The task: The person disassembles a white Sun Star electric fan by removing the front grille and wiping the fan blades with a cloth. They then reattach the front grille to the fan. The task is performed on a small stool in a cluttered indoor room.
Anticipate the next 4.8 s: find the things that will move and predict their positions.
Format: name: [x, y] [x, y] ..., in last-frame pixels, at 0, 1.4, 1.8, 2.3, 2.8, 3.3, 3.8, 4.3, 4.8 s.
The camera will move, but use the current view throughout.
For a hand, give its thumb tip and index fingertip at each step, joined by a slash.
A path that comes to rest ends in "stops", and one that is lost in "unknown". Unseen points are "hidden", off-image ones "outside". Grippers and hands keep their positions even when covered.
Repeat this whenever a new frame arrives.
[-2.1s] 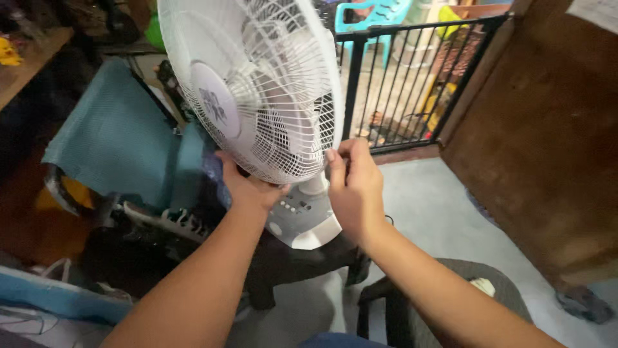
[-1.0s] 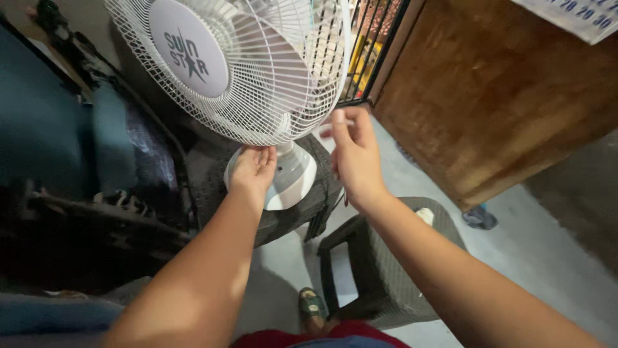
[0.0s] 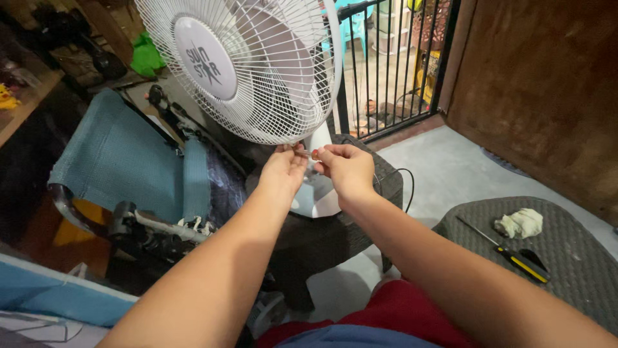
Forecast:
white Sun Star electric fan: [261, 87] [253, 88] [257, 92] [257, 91] [255, 102] [259, 94] [256, 90] [266, 91] [266, 93]
small red-handled screwdriver: [313, 155] [309, 153] [308, 156] [312, 153] [309, 161] [317, 150] [320, 149] [317, 140] [320, 146]
left hand: [293, 151]/[288, 141] [292, 152]/[291, 143] [291, 153]/[290, 145] [286, 152]/[293, 147] [291, 156]/[292, 151] [293, 149]/[294, 142] [290, 148]/[297, 142] [293, 147]/[299, 143] [298, 153]/[298, 148]
right hand: [323, 148]/[323, 149] [315, 146]/[316, 163] [313, 156]/[314, 171] [310, 149]/[312, 160] [308, 163]/[310, 156] [314, 154]/[322, 149] [318, 152]/[324, 162] [325, 159]/[321, 140] [325, 148]/[323, 159]

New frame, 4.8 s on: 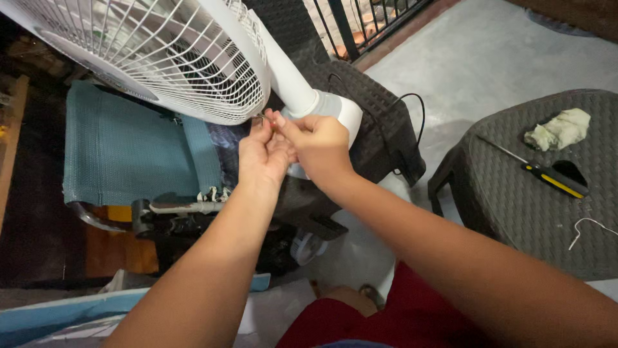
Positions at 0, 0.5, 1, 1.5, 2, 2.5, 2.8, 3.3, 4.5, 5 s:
white Sun Star electric fan: [198, 58] [203, 52] [206, 53] [199, 56] [203, 62] stops
small red-handled screwdriver: [273, 120] [288, 124] [283, 117] [292, 119] [290, 120] [290, 117] [286, 123] [288, 120] [288, 111] [281, 111]
left hand: [264, 120]/[263, 114] [264, 114]/[274, 111] [267, 121]/[274, 111] [262, 121]/[264, 112] [266, 123]/[267, 117] [266, 123]/[271, 116] [266, 130]/[271, 122] [260, 126]/[266, 115] [264, 125]/[276, 120] [261, 122]/[266, 118]
right hand: [279, 123]/[284, 133] [293, 129]/[283, 117] [287, 118]/[289, 123] [290, 127]/[291, 112] [291, 126]/[289, 112] [288, 126]/[288, 107] [294, 120]/[290, 116] [283, 125]/[291, 108] [289, 121]/[290, 93] [283, 111]/[292, 126]

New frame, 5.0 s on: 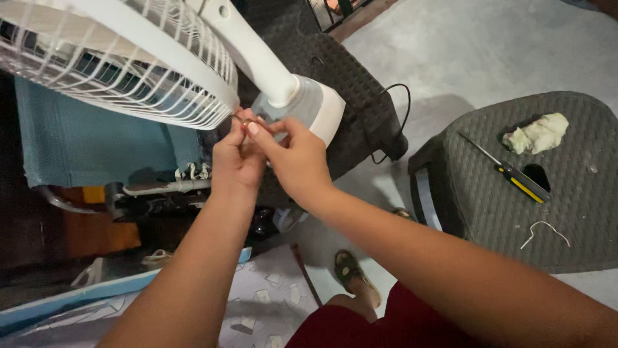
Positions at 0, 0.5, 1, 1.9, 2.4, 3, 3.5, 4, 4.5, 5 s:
white Sun Star electric fan: [169, 53] [177, 55] [178, 57] [176, 61] [178, 62] [181, 65] [176, 65] [174, 60] [176, 57] [179, 54]
small red-handled screwdriver: [253, 127] [255, 123] [264, 134] [260, 126] [247, 129] [247, 125] [259, 135] [253, 122] [260, 131] [266, 132]
right hand: [255, 128]/[266, 140] [252, 129]/[260, 136] [246, 141]/[249, 125] [253, 137]/[264, 125] [244, 144]/[252, 117] [252, 137]/[249, 113] [255, 139]/[262, 123] [257, 146]/[251, 136] [257, 142]/[261, 124] [265, 144]/[264, 119]

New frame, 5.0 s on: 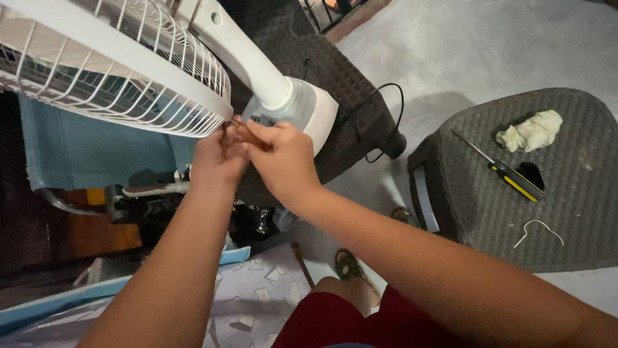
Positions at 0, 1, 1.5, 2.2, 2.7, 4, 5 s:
white Sun Star electric fan: [162, 58] [159, 61] [161, 67] [152, 67] [146, 66] [157, 69] [165, 83]
small red-handled screwdriver: [248, 134] [247, 123] [241, 132] [236, 145] [234, 156] [237, 157] [235, 152]
right hand: [247, 147]/[245, 121] [240, 129]/[245, 111] [241, 131]/[238, 118] [242, 156]/[243, 140] [238, 163]/[239, 138] [243, 157]/[245, 143] [240, 153]/[244, 141]

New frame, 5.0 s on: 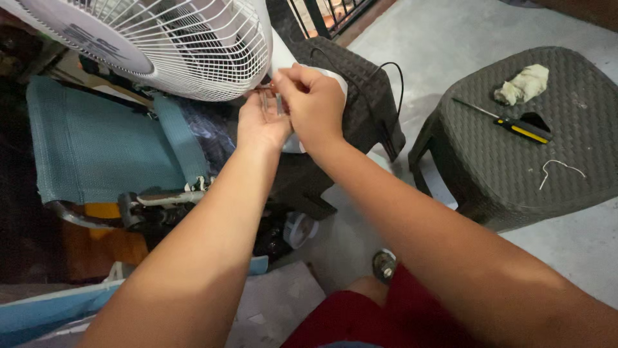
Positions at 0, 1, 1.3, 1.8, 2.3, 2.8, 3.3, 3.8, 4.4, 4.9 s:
small red-handled screwdriver: [275, 86] [270, 90] [274, 81] [270, 82] [274, 80] [274, 85] [277, 80] [279, 83] [287, 93] [286, 127]
left hand: [256, 89]/[260, 85] [256, 88]/[261, 81] [255, 95]/[263, 85] [248, 88]/[257, 82] [254, 86]/[268, 84] [260, 88]/[268, 84] [255, 83]/[264, 81] [258, 88]/[262, 78] [262, 94]/[261, 85] [243, 92]/[251, 84]
right hand: [281, 85]/[284, 75] [277, 80]/[282, 83] [278, 87]/[285, 71] [278, 81]/[282, 66] [282, 89]/[275, 55] [278, 77]/[286, 72] [284, 91]/[276, 74] [280, 90]/[283, 76] [276, 90]/[287, 79] [293, 97]/[290, 90]

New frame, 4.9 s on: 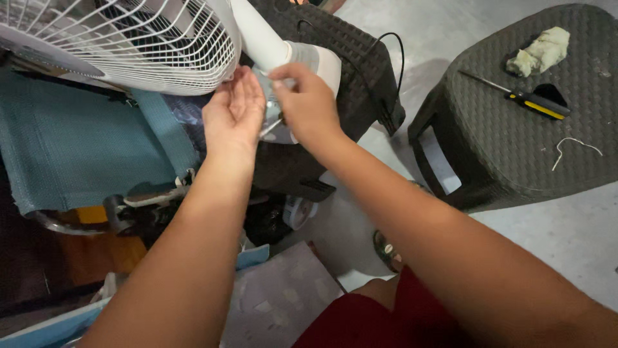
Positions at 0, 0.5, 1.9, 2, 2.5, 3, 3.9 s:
white Sun Star electric fan: [172, 43] [178, 43] [168, 37] [155, 42] [112, 41] [84, 38] [115, 31]
small red-handled screwdriver: [273, 125] [271, 137] [274, 151] [270, 152] [259, 133] [246, 109] [265, 49]
left hand: [223, 82]/[231, 72] [235, 91]/[244, 82] [189, 103]/[190, 86] [179, 105]/[185, 81] [93, 129]/[138, 80] [64, 127]/[111, 86] [136, 134]/[158, 98]
right hand: [279, 89]/[275, 80] [236, 92]/[240, 83] [222, 91]/[229, 71] [213, 92]/[217, 68] [213, 85]/[223, 64] [163, 12]/outside outside

